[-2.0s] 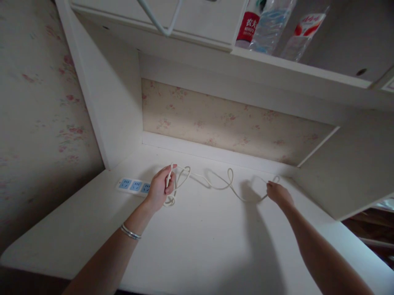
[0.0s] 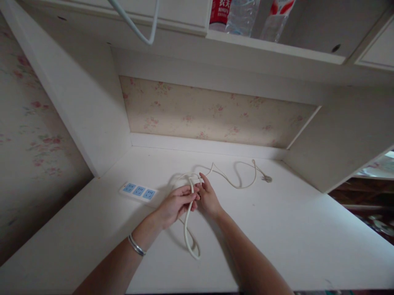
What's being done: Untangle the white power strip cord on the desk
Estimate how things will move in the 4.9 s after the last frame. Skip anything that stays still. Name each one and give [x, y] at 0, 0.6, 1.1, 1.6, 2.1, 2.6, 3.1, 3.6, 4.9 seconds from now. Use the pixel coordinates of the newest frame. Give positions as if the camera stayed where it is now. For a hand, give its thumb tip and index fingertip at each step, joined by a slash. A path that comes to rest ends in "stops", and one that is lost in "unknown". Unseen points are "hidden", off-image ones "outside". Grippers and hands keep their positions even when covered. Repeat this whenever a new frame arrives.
white power strip with cord: [140, 192] [159, 190] [161, 190] [150, 192] [139, 197] [143, 189] [160, 190] [151, 187] [167, 189]
left hand: [198, 196]/[200, 191] [195, 220]/[199, 216] [186, 230]/[193, 243] [191, 198]/[197, 186] [192, 196]/[201, 193] [168, 191]/[163, 197] [178, 233]/[183, 244] [186, 192]/[190, 191] [149, 164]/[151, 174]
right hand: [198, 184]/[200, 174] [214, 178]/[218, 169] [213, 179]/[210, 178] [207, 179]/[202, 175] [196, 189]/[193, 181] [210, 179]/[208, 176] [213, 177]/[211, 172] [212, 177]/[209, 171] [218, 183]/[216, 181]

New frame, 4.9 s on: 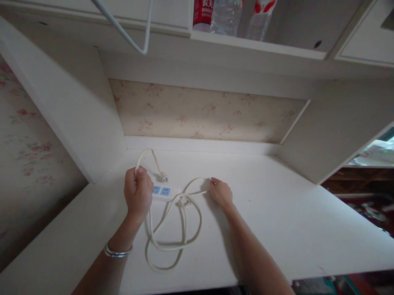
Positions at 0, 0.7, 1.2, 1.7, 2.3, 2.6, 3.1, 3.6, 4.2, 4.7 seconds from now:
white power strip with cord: [160, 191] [169, 196] [151, 189] [165, 170] [151, 174] [133, 187] [133, 186] [133, 187] [132, 186] [129, 189]
left hand: [141, 167]/[143, 177] [220, 147]/[224, 148] [178, 201]/[182, 191] [167, 173]/[166, 163] [155, 175]/[149, 173] [168, 189]/[171, 182] [182, 190]/[180, 191] [185, 201]/[181, 204] [179, 188]/[180, 191] [167, 192]/[177, 180]
right hand: [213, 181]/[211, 180] [228, 149]/[222, 151] [277, 148]/[272, 151] [272, 185]/[274, 188] [251, 173]/[248, 171] [208, 274]/[201, 254] [218, 204]/[214, 204] [191, 205]/[184, 201] [198, 197]/[197, 195] [197, 205]/[195, 207]

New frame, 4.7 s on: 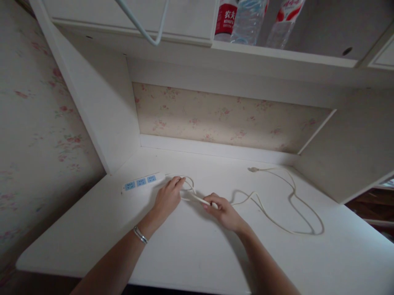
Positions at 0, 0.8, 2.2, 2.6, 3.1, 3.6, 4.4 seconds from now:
white power strip with cord: [142, 183] [140, 188] [147, 185] [180, 193] [178, 191] [180, 191] [191, 193]
left hand: [176, 190]/[186, 179] [191, 206]/[194, 210] [179, 179]/[178, 184] [178, 182]/[178, 186] [178, 185]/[176, 188] [180, 186]/[176, 191] [170, 183]/[171, 187]
right hand: [205, 206]/[202, 208] [219, 191]/[219, 206] [257, 180]/[253, 184] [267, 185]/[258, 178] [242, 210]/[240, 214] [194, 206]/[194, 205] [220, 189]/[216, 191]

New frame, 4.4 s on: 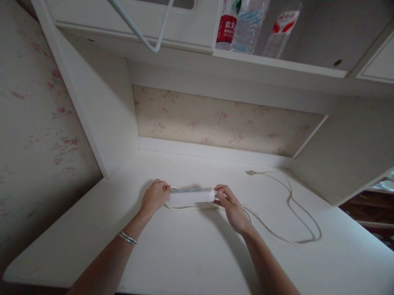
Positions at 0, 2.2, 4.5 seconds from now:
white power strip with cord: [190, 197] [134, 159] hidden
left hand: [168, 187]/[169, 191] [138, 164]/[127, 158] unknown
right hand: [220, 192]/[215, 195] [257, 193]/[255, 193] [202, 203]/[197, 205]

